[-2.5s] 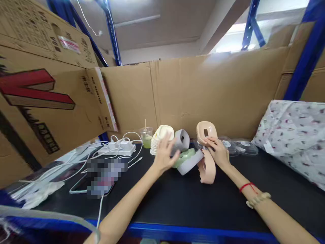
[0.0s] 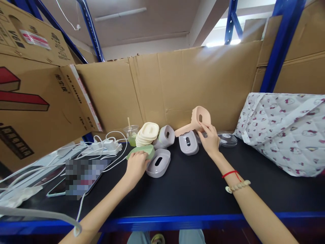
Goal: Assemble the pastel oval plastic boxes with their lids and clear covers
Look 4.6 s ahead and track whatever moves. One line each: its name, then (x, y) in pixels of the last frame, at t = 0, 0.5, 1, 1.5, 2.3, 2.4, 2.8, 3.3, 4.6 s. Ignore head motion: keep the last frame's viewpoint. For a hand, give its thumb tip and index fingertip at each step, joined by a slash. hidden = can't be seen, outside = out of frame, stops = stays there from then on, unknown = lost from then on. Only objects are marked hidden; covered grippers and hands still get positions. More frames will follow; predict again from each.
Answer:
pink oval slotted tray: (201, 118) (204, 119) (204, 121) (197, 125) (202, 120) (207, 118) (218, 119) (207, 118) (204, 126)
green oval slotted tray: (141, 152) (178, 126) (180, 128) (188, 165) (190, 195) (191, 192) (191, 123) (181, 132) (186, 168)
gray wavy-edged oval tray: (158, 163) (158, 163) (158, 163) (165, 161) (189, 171) (189, 169) (188, 110) (187, 119) (187, 126)
left hand: (146, 160)/(146, 161) (180, 136)/(181, 134) (182, 141)/(182, 129) (165, 171)/(168, 167) (178, 187)/(184, 169) (181, 185)/(185, 166) (186, 121)/(182, 111) (180, 128)/(181, 122) (199, 152)/(192, 132)
right hand: (200, 130)/(197, 123) (202, 130)/(201, 122) (202, 130)/(203, 122) (195, 134)/(194, 127) (199, 132)/(198, 124) (203, 129)/(203, 122) (213, 127)/(217, 121) (205, 126)/(208, 120) (202, 130)/(205, 125)

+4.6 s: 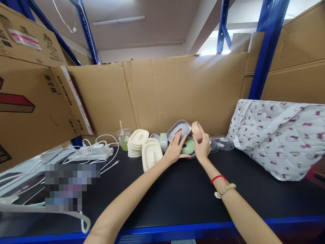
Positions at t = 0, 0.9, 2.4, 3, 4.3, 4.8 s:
pink oval slotted tray: (197, 131) (210, 126) (166, 130) (146, 150) (154, 158) (151, 149)
gray wavy-edged oval tray: (179, 130) (190, 130) (211, 165) stops
cream oval lid: (152, 154) (152, 154) (157, 157) (151, 152) (158, 159) (154, 150)
left hand: (191, 157)/(185, 136) (198, 138)/(201, 137) (142, 147)/(147, 149) (138, 138)/(146, 141) (146, 150)/(149, 150) (151, 153)/(152, 152)
right hand: (194, 135)/(197, 129) (205, 132)/(206, 126) (169, 145)/(164, 143) (156, 162)/(149, 163) (159, 149)/(160, 147) (160, 145)/(161, 148)

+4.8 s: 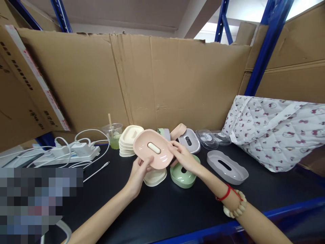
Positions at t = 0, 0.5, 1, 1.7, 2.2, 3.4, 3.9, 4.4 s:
pink oval slotted tray: (153, 149) (151, 164) (153, 159) (143, 157) (139, 159) (144, 172) (145, 162) (146, 163)
cream oval lid: (154, 148) (156, 163) (161, 156) (155, 154) (154, 155) (158, 167) (157, 159) (159, 160)
clear oval cover with sticker: (207, 139) (204, 137) (190, 124) (156, 153) (155, 154) (156, 173) (157, 160) (160, 159)
left hand: (156, 154)/(153, 151) (147, 154)/(156, 152) (152, 151)/(161, 149) (155, 153)/(156, 144) (152, 152)/(151, 142) (158, 164)/(151, 144) (137, 149)/(144, 144) (144, 151)/(148, 144)
right hand: (166, 144)/(165, 146) (200, 146)/(208, 133) (184, 132)/(191, 118) (155, 165)/(157, 144) (154, 166)/(156, 146) (161, 155)/(162, 142) (155, 173)/(154, 148) (159, 167)/(158, 144)

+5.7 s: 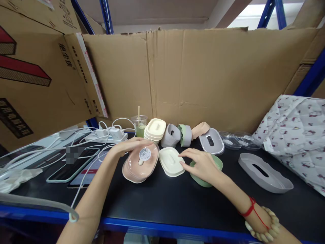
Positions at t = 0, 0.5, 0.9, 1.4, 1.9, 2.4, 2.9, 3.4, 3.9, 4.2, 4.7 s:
green oval slotted tray: (208, 171) (208, 171) (208, 171) (208, 171) (208, 171) (208, 171) (211, 175) (203, 165) (192, 148) (202, 139) (186, 142)
cream oval lid: (172, 161) (172, 161) (177, 163) (183, 159) (183, 161) (176, 160) stops
cream oval lid: (156, 127) (156, 127) (156, 127) (156, 127) (156, 127) (156, 127) (156, 127) (155, 128) (161, 129) (160, 131) (171, 140)
left hand: (154, 142)/(151, 146) (146, 148)/(143, 149) (156, 138)/(154, 139) (181, 171)/(178, 167) (177, 157)/(173, 148) (154, 141)/(157, 133) (149, 139)/(150, 131) (152, 138)/(149, 134) (151, 122)/(154, 132) (160, 132)/(151, 134) (189, 159)/(185, 147)
right hand: (181, 161)/(178, 159) (182, 176)/(174, 168) (182, 181)/(177, 169) (184, 179)/(178, 166) (185, 179)/(178, 171) (183, 174)/(178, 172) (194, 159)/(202, 160) (184, 179)/(188, 162) (194, 150)/(186, 146) (210, 135)/(210, 127) (199, 139)/(194, 144)

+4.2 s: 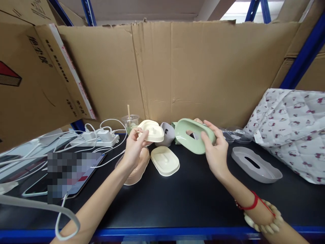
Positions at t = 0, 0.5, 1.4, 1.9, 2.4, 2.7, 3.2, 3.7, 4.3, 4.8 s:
green oval slotted tray: (194, 136) (177, 140) (170, 144) (172, 150) (154, 139) (159, 142) (163, 146) (176, 150) (171, 143) (171, 148)
cream oval lid: (165, 161) (165, 161) (165, 161) (165, 161) (167, 166) (174, 168) (183, 164) stops
cream oval lid: (151, 131) (162, 140) (171, 145) (173, 149) (156, 138) (160, 142) (162, 145) (174, 148) (170, 143) (171, 146)
clear oval cover with sticker: (227, 136) (227, 136) (227, 136) (227, 136) (227, 136) (227, 136) (224, 134) (225, 136) (175, 140) (173, 146)
left hand: (150, 131)/(141, 134) (181, 159)/(178, 145) (171, 148)/(169, 138) (172, 147)/(170, 145) (151, 139)/(151, 139) (153, 142)/(152, 140) (152, 142)/(156, 141) (167, 143)/(169, 140) (167, 141)/(164, 135) (169, 145)/(165, 136)
right hand: (202, 132)/(202, 123) (191, 136)/(187, 141) (184, 145)/(186, 151) (179, 144)/(182, 154) (170, 182)/(168, 164) (175, 179)/(170, 160) (223, 141)/(227, 130) (227, 141)/(222, 139) (188, 138)/(186, 128) (180, 149)/(183, 139)

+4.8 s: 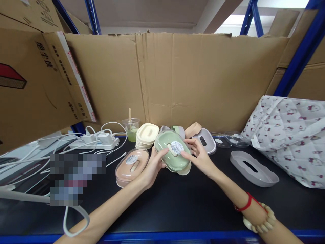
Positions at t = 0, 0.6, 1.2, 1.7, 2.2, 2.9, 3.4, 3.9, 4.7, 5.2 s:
green oval slotted tray: (173, 151) (172, 155) (144, 138) (157, 173) (163, 175) (160, 166) stops
lavender oval slotted tray: (205, 142) (205, 142) (205, 142) (205, 142) (205, 142) (205, 142) (205, 141) (215, 133) (191, 141) (184, 144)
cream oval lid: (184, 170) (184, 170) (184, 170) (181, 162) (190, 161) (188, 164) (190, 166) (197, 169) (189, 152) (182, 153)
cream oval lid: (172, 150) (171, 153) (144, 138) (157, 172) (159, 169) (161, 165) (161, 165) (161, 165) (161, 165) hidden
clear oval cover with sticker: (174, 149) (172, 156) (142, 136) (159, 171) (164, 173) (162, 164) stops
left hand: (170, 148)/(166, 139) (169, 145)/(167, 139) (139, 127)/(144, 129) (165, 156)/(163, 152) (176, 180)/(175, 159) (168, 140)/(169, 141) (186, 144)/(186, 140) (206, 187)/(205, 173) (193, 160)/(192, 161) (180, 142)/(175, 136)
right hand: (180, 153)/(183, 142) (174, 162)/(173, 153) (182, 147)/(178, 144) (180, 176)/(182, 167) (190, 171)/(190, 162) (186, 176)/(186, 159) (203, 143)/(204, 134) (224, 131)/(222, 128) (200, 137)/(197, 141) (196, 138)/(191, 134)

